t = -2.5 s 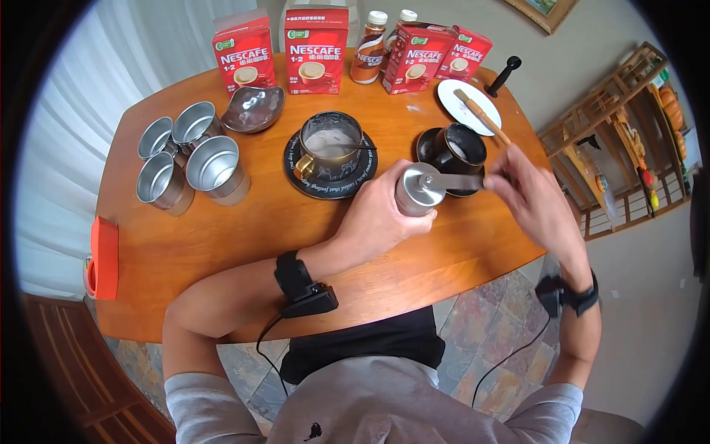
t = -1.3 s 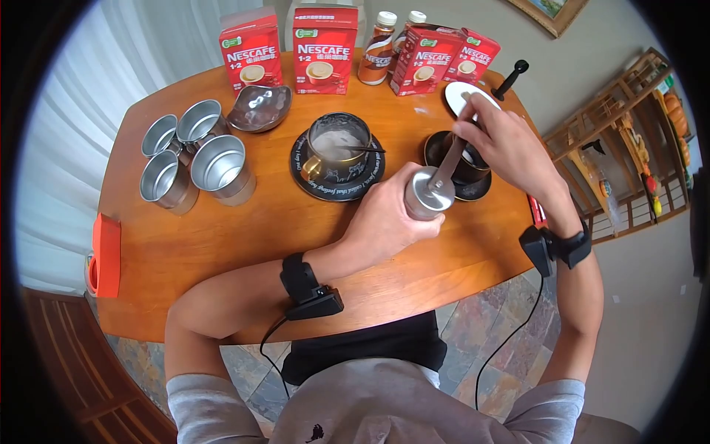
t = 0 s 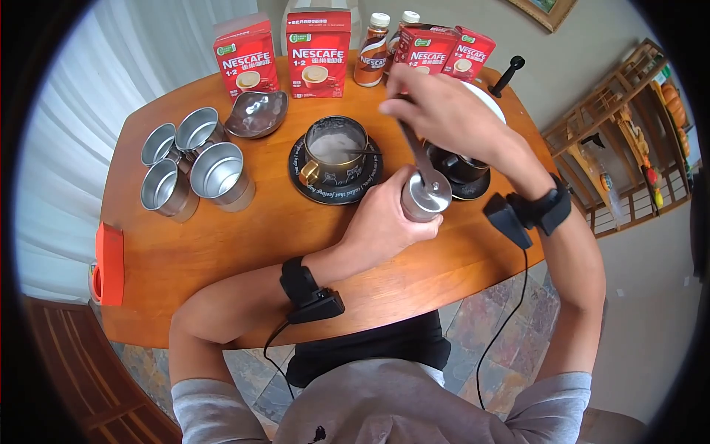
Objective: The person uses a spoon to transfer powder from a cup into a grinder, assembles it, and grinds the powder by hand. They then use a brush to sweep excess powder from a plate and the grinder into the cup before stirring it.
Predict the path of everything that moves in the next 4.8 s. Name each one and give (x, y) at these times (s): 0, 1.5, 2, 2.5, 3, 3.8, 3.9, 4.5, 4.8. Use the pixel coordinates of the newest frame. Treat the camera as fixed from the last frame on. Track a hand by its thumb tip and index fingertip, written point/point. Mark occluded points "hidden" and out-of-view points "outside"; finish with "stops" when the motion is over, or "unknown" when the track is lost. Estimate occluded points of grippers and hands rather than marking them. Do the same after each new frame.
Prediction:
metal crank handle with dark knob: (416, 150) (465, 177) (429, 233) (414, 149) (464, 218) (431, 152) (450, 160) (457, 223) (416, 222)
right hand: (387, 106)/(399, 98) (487, 167)/(497, 160) (417, 314)/(429, 292) (384, 109)/(395, 94) (490, 265)/(503, 247) (419, 112)/(429, 99) (459, 132)/(469, 124) (481, 283)/(494, 262) (382, 304)/(390, 278)

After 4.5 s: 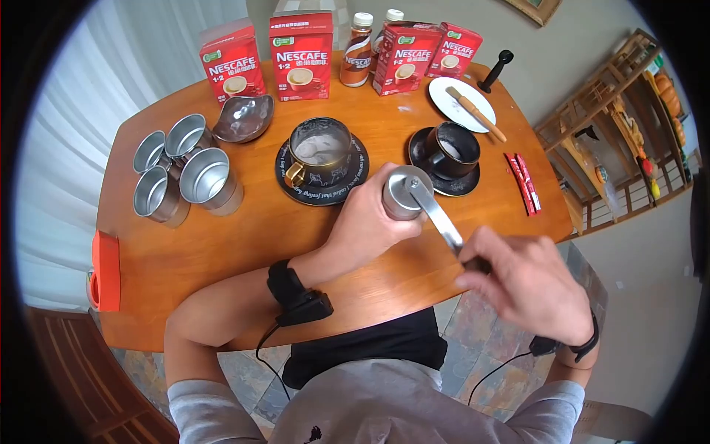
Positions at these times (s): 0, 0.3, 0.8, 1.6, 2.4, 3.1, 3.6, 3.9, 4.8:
steel hand grinder body: (407, 192) (408, 190) (410, 198) (413, 197) (404, 183) (407, 171) (401, 206) (407, 185) (407, 184)
metal crank handle with dark knob: (440, 220) (395, 220) (421, 197) (449, 173) (405, 218) (393, 182) (386, 162) (383, 151) (425, 144)
right hand: (467, 281)/(480, 259) (363, 304)/(369, 277) (317, 130)/(333, 113) (470, 154)/(482, 150) (396, 301)/(409, 281) (304, 245)/(314, 213) (299, 158)/(311, 138) (318, 117)/(333, 103) (429, 113)/(439, 106)

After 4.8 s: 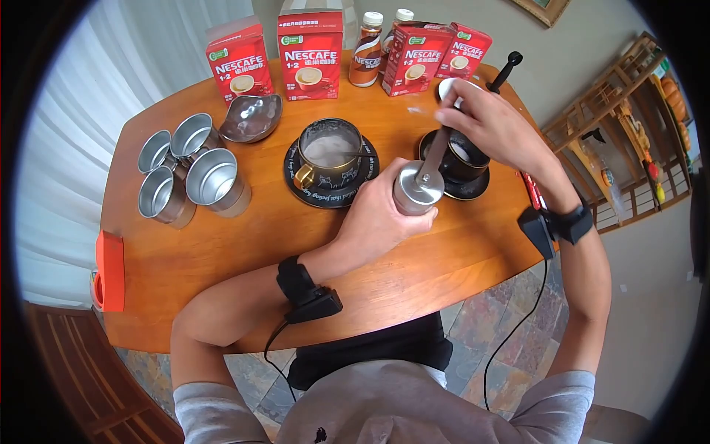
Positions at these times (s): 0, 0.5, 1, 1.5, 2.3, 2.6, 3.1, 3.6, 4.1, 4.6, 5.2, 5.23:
metal crank handle with dark knob: (437, 148) (444, 227) (455, 208) (463, 193) (441, 163) (434, 153) (465, 187) (425, 234) (416, 193) (409, 161) (445, 159) (449, 161)
right hand: (442, 116)/(451, 109) (450, 300)/(467, 275) (329, 132)/(343, 111) (494, 210)/(506, 198) (329, 130)/(342, 111) (421, 109)/(433, 99) (494, 187)/(507, 178) (408, 316)/(423, 295) (339, 123)/(358, 104) (358, 120)/(373, 107) (447, 122)/(456, 114) (457, 128)/(466, 120)

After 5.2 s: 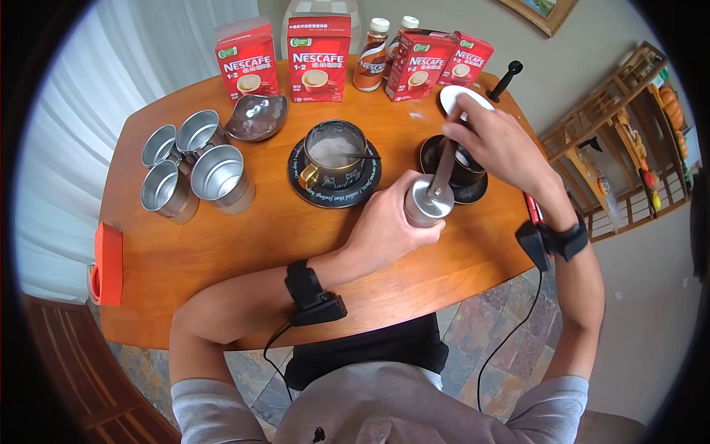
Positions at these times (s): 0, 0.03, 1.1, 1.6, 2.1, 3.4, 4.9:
steel hand grinder body: (428, 201) (428, 201) (419, 219) (428, 198) stops
metal crank handle with dark knob: (446, 163) (450, 165) hidden (464, 182) (464, 221) (465, 222) (455, 236)
right hand: (449, 128)/(458, 120) (459, 133)/(467, 126) (331, 156)/(347, 134) (485, 168)/(496, 161) (488, 268)/(502, 251) (484, 268)/(501, 250) (466, 304)/(481, 282)

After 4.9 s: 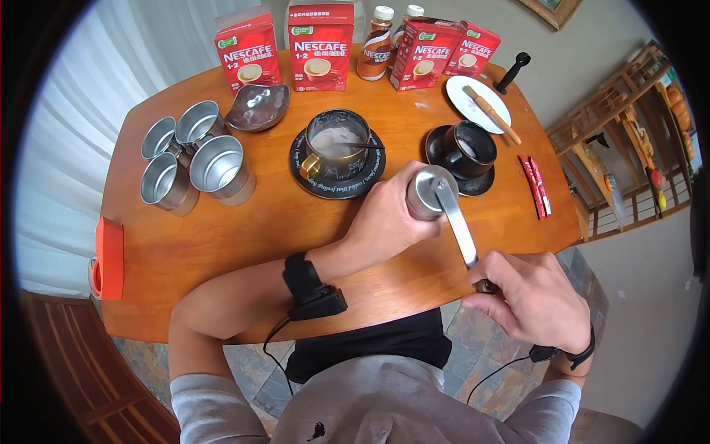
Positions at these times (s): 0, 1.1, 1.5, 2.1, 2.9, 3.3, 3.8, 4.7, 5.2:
metal crank handle with dark knob: (460, 230) (434, 164) (425, 146) (459, 233) (457, 162) (458, 227) (452, 198) (442, 156) (472, 195)
right hand: (470, 301)/(487, 279) (338, 125)/(350, 112) (400, 99)/(412, 90) (463, 303)/(478, 278) (472, 134)/(482, 128) (467, 290)/(484, 270) (320, 184)/(336, 157) (425, 110)/(440, 102) (501, 216)/(515, 205)

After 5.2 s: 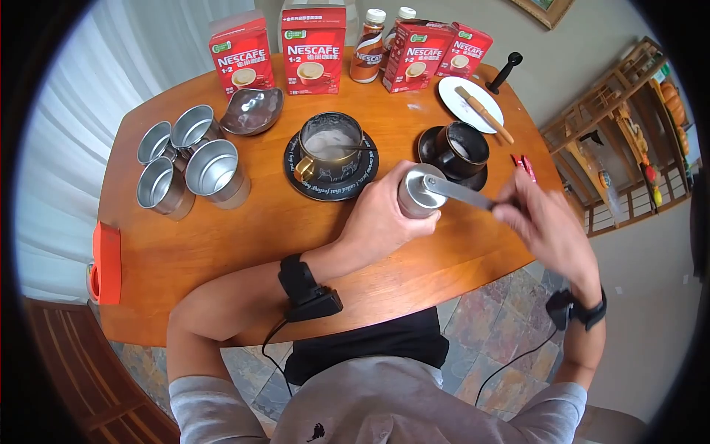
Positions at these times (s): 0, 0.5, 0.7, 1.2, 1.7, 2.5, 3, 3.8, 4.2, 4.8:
steel hand grinder body: (422, 191) (420, 184) (414, 191) (406, 190) (404, 188) (406, 188) (405, 189) (410, 187) (407, 189) (414, 188)
metal crank handle with dark knob: (464, 194) (429, 167) (414, 156) (488, 222) (487, 222) (550, 169) (522, 205) (524, 203) stops
right hand: (493, 214)/(507, 203) (323, 222)/(333, 190) (362, 113)/(376, 92) (490, 254)/(501, 237) (457, 245)/(481, 236) (536, 195)/(538, 186) (522, 214)/(533, 216) (512, 214)/(527, 215) (527, 211)/(536, 211) (390, 198)/(428, 171)

